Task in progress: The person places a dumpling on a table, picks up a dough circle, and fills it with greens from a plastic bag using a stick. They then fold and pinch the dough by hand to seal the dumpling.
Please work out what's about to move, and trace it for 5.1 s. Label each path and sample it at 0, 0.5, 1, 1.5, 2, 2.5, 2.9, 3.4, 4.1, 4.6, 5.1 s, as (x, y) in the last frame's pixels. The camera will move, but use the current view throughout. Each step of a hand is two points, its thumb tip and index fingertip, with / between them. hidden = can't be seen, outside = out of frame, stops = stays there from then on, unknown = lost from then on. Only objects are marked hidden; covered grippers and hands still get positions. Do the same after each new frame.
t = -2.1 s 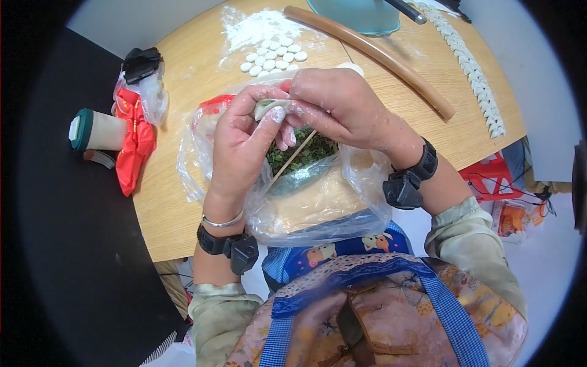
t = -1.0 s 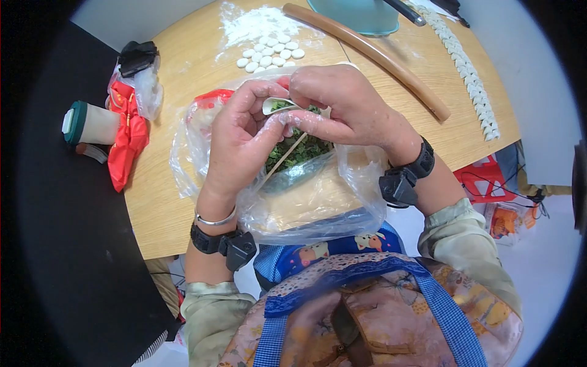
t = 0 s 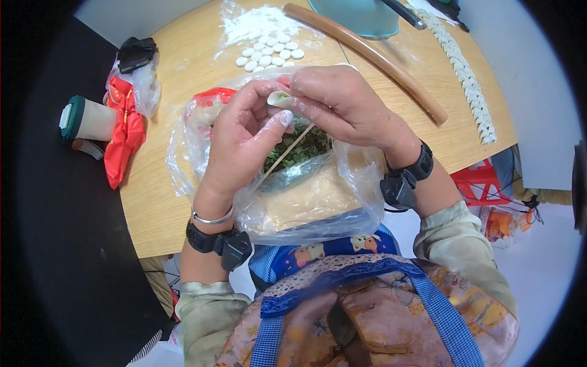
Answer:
white dumpling with green filling: (282, 101) (284, 103) (289, 106) (293, 116) (295, 122) (294, 130) (293, 128) (289, 125) (290, 112) (288, 106) (283, 103)
left hand: (285, 117)/(285, 89) (285, 115)/(290, 94) (286, 117)/(290, 98) (289, 118)/(297, 104) (291, 119)/(297, 107) (294, 122)/(298, 114) (292, 119)/(303, 116) (290, 114)/(300, 112) (287, 112)/(298, 109) (286, 109)/(299, 101) (282, 106)/(290, 94)
right hand: (294, 107)/(290, 100) (294, 119)/(305, 106) (295, 117)/(304, 105) (296, 112)/(299, 104) (291, 111)/(297, 104) (291, 98)/(288, 108) (290, 105)/(296, 103) (288, 103)/(292, 104) (292, 91)/(298, 96) stops

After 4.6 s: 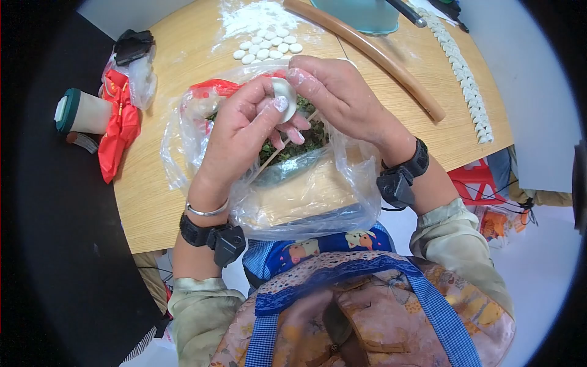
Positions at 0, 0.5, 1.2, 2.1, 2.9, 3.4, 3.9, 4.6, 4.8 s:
white dumpling with green filling: (285, 98) (281, 95) (275, 95) (270, 83) (279, 89) (447, 26) (426, 11) (415, 4) (414, 5)
left hand: (283, 100)/(297, 94) (279, 98)/(287, 86) (279, 97)/(284, 88) (272, 97)/(270, 73) (266, 98)/(267, 67) (279, 103)/(279, 67) (280, 105)/(278, 74) (277, 111)/(273, 74) (279, 109)/(274, 75)
right hand: (291, 83)/(297, 85) (290, 82)/(297, 87) (289, 86)/(294, 89) (287, 82)/(296, 87) (286, 99)/(286, 81) (442, 34)/(447, 27) (423, 15)/(424, 15) (418, 5)/(416, 4) (420, 6)/(417, 4)

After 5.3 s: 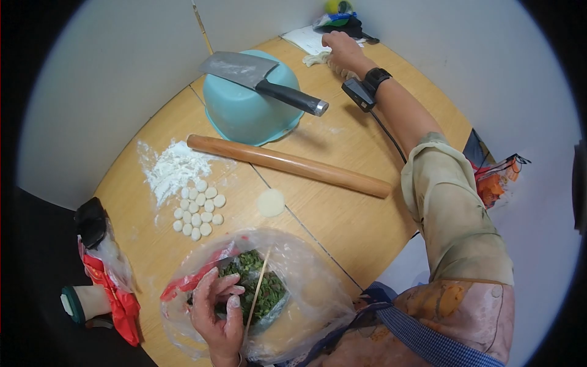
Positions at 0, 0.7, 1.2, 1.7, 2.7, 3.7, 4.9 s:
round dough wrapper: (271, 203) (271, 203) (263, 205) (268, 208) (239, 291) (244, 292) (253, 280)
round dough wrapper: hidden hidden hidden hidden (236, 296) (242, 298) outside
left hand: (233, 298)/(211, 269) (226, 300)/(220, 279) (220, 292)/(217, 276) (229, 293)/(227, 278) (252, 305)/(248, 298) (254, 304)/(243, 302) (138, 366)/(133, 351)
right hand: (330, 49)/(323, 44) (330, 192)/(325, 182) (266, 205)/(272, 196) (275, 208)/(276, 198) (255, 305)/(250, 289) (255, 304)/(249, 301) (267, 279)/(256, 268)

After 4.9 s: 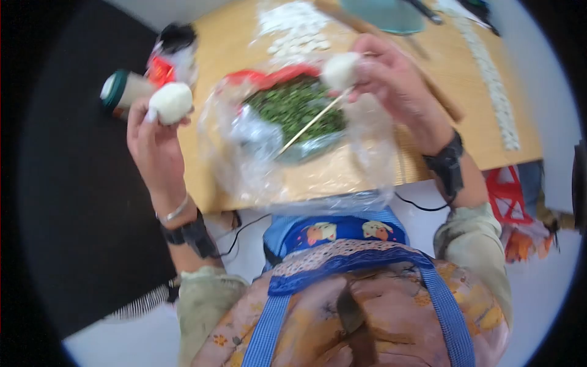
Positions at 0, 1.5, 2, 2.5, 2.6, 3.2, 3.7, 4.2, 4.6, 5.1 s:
round dough wrapper: (341, 71) (267, 71) (260, 67) (263, 69) (263, 69) (267, 72) (267, 72) (270, 74) (284, 84) (288, 92)
round dough wrapper: (172, 102) (182, 144) stops
pinch of chopped greens: hidden hidden hidden hidden hidden hidden hidden (303, 87) (293, 77) (287, 89)
left hand: (149, 111)/(158, 96) (262, 68)/(263, 64) (247, 61)/(263, 56) (252, 63)/(269, 60) (253, 64)/(268, 59) (258, 66)/(270, 62) (258, 67)/(271, 62) (258, 66)/(275, 65) (273, 72)/(300, 76) (279, 78)/(305, 82)
right hand: (361, 63)/(353, 58) (299, 98)/(301, 92) (295, 116)/(292, 100) (303, 97)/(294, 90) (305, 93)/(296, 87) (306, 90)/(298, 81) (308, 109)/(301, 90) (309, 85)/(307, 84) (301, 74)/(295, 70) (299, 89)/(298, 82)

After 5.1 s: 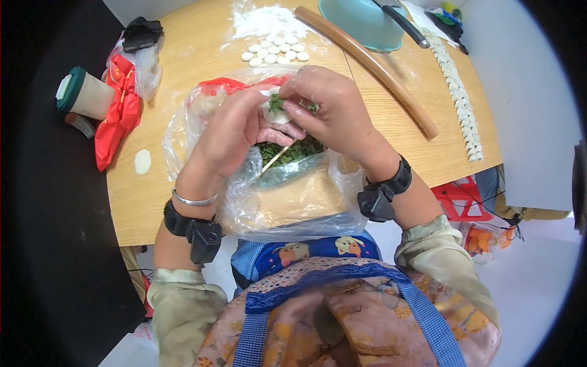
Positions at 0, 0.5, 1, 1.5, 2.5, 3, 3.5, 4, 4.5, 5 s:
round dough wrapper: (277, 107) (277, 100) (280, 108) (281, 108) (272, 96) (269, 97) (265, 96) (273, 94) (280, 98) (284, 88)
pinch of chopped greens: (276, 104) (278, 97) (278, 102) (279, 100) (274, 94) (270, 92) (268, 89) hidden hidden hidden
left hand: (270, 91)/(297, 99) (273, 90)/(292, 85) (273, 97)/(301, 94) (280, 103)/(299, 87) (267, 88)/(285, 79) (263, 83)/(285, 80) (257, 81)/(280, 75) (270, 91)/(290, 84) (290, 105)/(302, 86) (277, 94)/(288, 80)
right hand: (289, 105)/(289, 97) (302, 95)/(296, 78) (291, 107)/(287, 94) (293, 105)/(290, 95) (296, 106)/(281, 85) (291, 107)/(281, 90) (285, 110)/(284, 97) (286, 108)/(289, 98) (300, 95)/(304, 88) (301, 97)/(314, 77)

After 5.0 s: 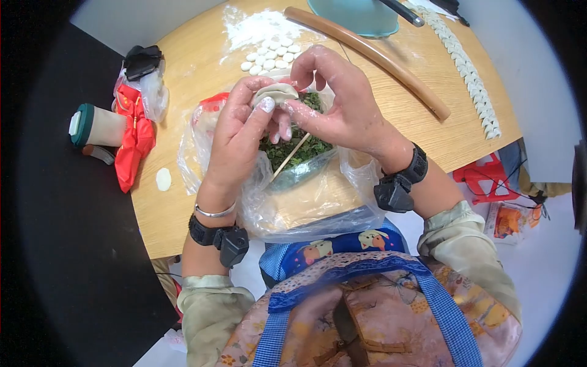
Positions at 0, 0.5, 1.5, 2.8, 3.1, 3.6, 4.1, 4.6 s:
round dough wrapper: (275, 95) (271, 95) (272, 101) (275, 102) (278, 105) (280, 93) (278, 107) (277, 106)
pinch of chopped greens: hidden (271, 93) hidden (275, 100) (276, 102) (278, 88) (280, 101) (284, 96)
left hand: (270, 102)/(279, 86) (259, 96)/(272, 85) (269, 102)/(279, 92) (280, 110)/(283, 94) (284, 113)/(284, 96) (281, 108)/(279, 86) (271, 105)/(287, 91) (265, 95)/(280, 89)
right hand: (292, 102)/(302, 80) (286, 118)/(303, 102) (285, 121)/(304, 107) (286, 111)/(293, 102) (290, 115)/(301, 101) (292, 100)/(300, 91) (294, 98)/(294, 79) (290, 113)/(288, 94)

